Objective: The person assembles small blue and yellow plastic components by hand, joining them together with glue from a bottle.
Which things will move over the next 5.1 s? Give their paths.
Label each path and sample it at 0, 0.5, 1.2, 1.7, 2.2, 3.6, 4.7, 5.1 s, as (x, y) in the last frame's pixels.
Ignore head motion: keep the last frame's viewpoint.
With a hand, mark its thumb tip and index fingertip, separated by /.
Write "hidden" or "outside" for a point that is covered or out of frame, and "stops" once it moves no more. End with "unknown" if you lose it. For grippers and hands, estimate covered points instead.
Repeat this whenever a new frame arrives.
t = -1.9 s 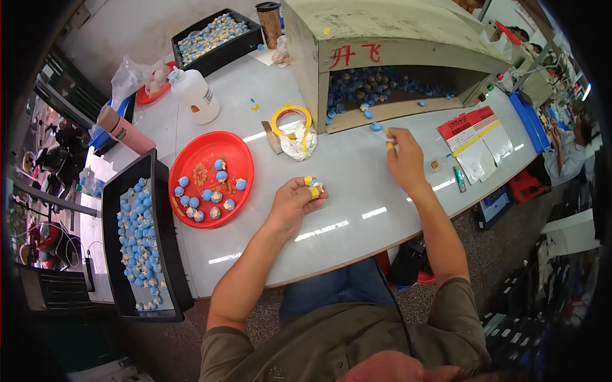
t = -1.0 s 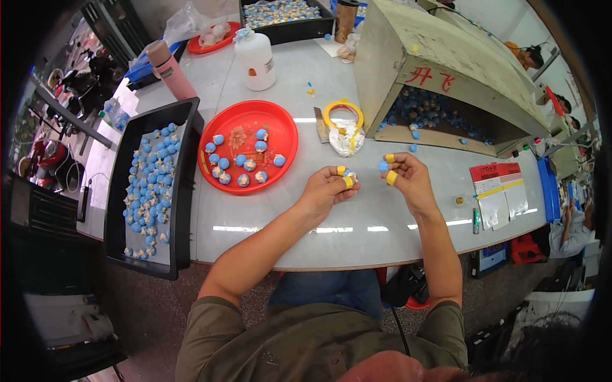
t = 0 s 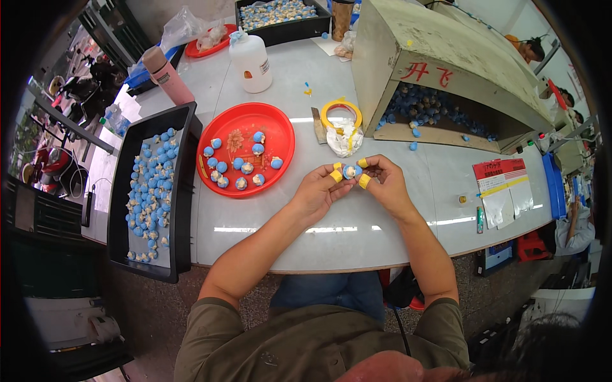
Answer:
blue and cream toy head: (348, 172) (351, 175) (352, 178) (352, 179) (348, 186) (353, 189) (349, 189) (349, 178)
small blue plastic cap: (358, 171) (357, 174) (357, 177) (355, 177) (349, 183) hidden (350, 187) (351, 177)
left hand: (341, 169)/(346, 167) (345, 175)/(349, 171) (349, 177)/(351, 172) (347, 173)/(351, 172) (345, 175)/(348, 184) (349, 176)/(351, 185) (345, 177)/(349, 185) (347, 172)/(348, 174)
right hand: (360, 175)/(361, 163) (363, 178)/(363, 166) (366, 181)/(366, 171) (358, 178)/(361, 171) (353, 171)/(352, 187) (359, 173)/(360, 188) (356, 174)/(357, 189) (360, 166)/(358, 178)

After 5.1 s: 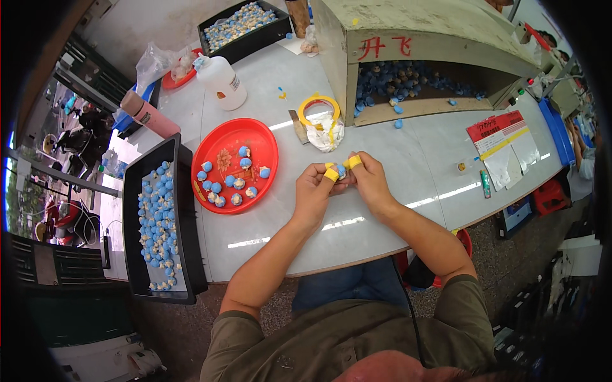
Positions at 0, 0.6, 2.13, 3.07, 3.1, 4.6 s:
right hand: (348, 157)/(349, 170) (347, 167)/(342, 162) (345, 173)/(341, 169) (346, 174)/(342, 169) (346, 173)/(342, 168) (342, 169)/(340, 166)

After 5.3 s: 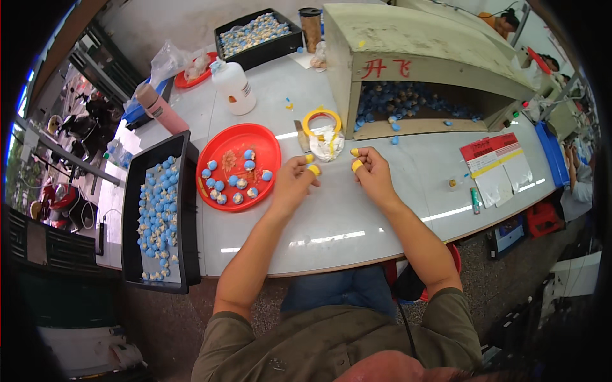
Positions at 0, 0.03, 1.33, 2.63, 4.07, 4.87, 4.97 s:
blue and cream toy head: hidden hidden (345, 177) (349, 212) stops
small glue bottle with blue tip: (455, 181) (455, 181) (455, 181) (387, 220) (370, 234) stops
left hand: (317, 166)/(313, 160) (311, 165)/(306, 157) (349, 186)/(342, 167) (350, 215)/(354, 204) stops
right hand: (353, 167)/(351, 158) (358, 161)/(357, 154) (353, 178)/(350, 169) (377, 221)/(383, 208) (362, 232)/(371, 223) stops

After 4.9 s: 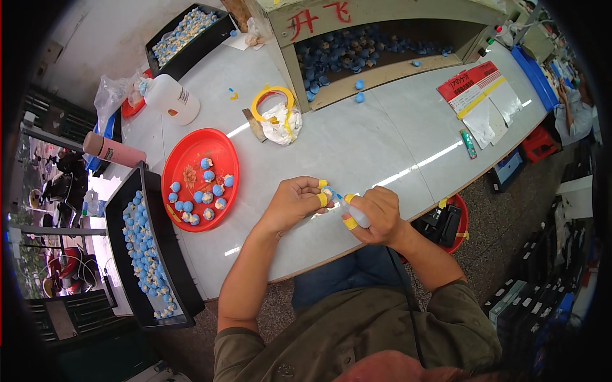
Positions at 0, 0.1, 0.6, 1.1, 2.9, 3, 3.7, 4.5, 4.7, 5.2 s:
blue and cream toy head: (327, 193) (327, 193) (327, 193) (326, 192) (320, 176) (318, 176) (313, 174) (296, 159) stops
small glue bottle with blue tip: (357, 215) (358, 216) (359, 214) (360, 215) (386, 183) (391, 173) (439, 133) stops
small blue plastic cap: (360, 97) (360, 97) (360, 97) (360, 97) (360, 97) (360, 97) (360, 97) (318, 160) (313, 162) (306, 160)
left hand: (328, 196)/(329, 186) (328, 195)/(329, 186) (329, 195)/(330, 186) (327, 194)/(329, 186) (324, 184)/(319, 167) (320, 183)/(317, 169) (316, 175)/(314, 166) (297, 160)/(294, 154) (301, 163)/(297, 155) (295, 162)/(296, 157)
right hand: (348, 213)/(352, 199) (349, 212)/(353, 201) (348, 212)/(354, 199) (350, 211)/(356, 200) (379, 185)/(388, 167) (384, 172)/(393, 155) (442, 138)/(455, 127) (323, 150)/(314, 143) (314, 155)/(308, 151) (319, 162)/(309, 148)

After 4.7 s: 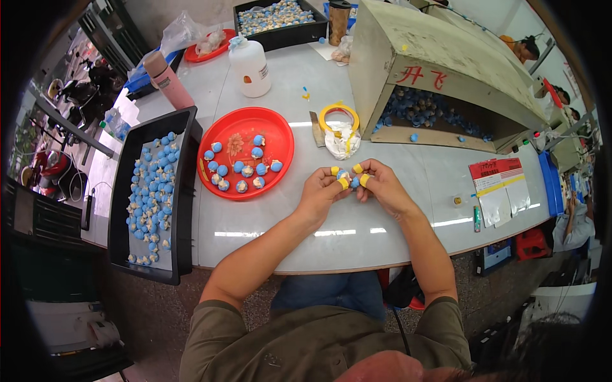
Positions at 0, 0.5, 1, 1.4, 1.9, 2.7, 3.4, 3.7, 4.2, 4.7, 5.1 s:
blue and cream toy head: (343, 178) (341, 176) (348, 175) (350, 179) (352, 181) (353, 182) (352, 183) (353, 188) (354, 192) (353, 189) (355, 194)
left hand: (345, 178)/(342, 171) (341, 175)/(341, 172) (340, 175)/(345, 174) (344, 178)/(348, 175) (348, 183)/(349, 177) (348, 183)/(349, 176) (346, 177)/(353, 182) (347, 176)/(350, 185) (352, 180)/(351, 187) stops
right hand: (360, 177)/(354, 172) (360, 184)/(357, 170) (361, 175)/(362, 166) (361, 181)/(361, 170) (367, 186)/(362, 174) (370, 188)/(363, 176) (354, 185)/(359, 184) (355, 176)/(356, 188) (358, 177)/(360, 191) (358, 174)/(363, 190) (359, 177)/(365, 192)

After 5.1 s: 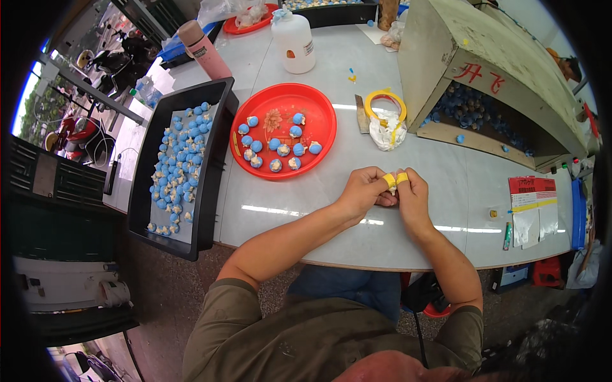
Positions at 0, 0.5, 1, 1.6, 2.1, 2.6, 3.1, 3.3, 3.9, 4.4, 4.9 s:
blue and cream toy head: (393, 188) (394, 188) (393, 188) (388, 185) (385, 166) (391, 171) (390, 176) stops
small blue plastic cap: hidden hidden hidden hidden (386, 165) (391, 170) (391, 175) stops
left hand: (394, 173)/(392, 182) (394, 174)/(392, 183) (394, 172)/(392, 184) (388, 171)/(388, 181) (381, 161)/(382, 163) (386, 171)/(386, 164) (385, 177)/(385, 171) stops

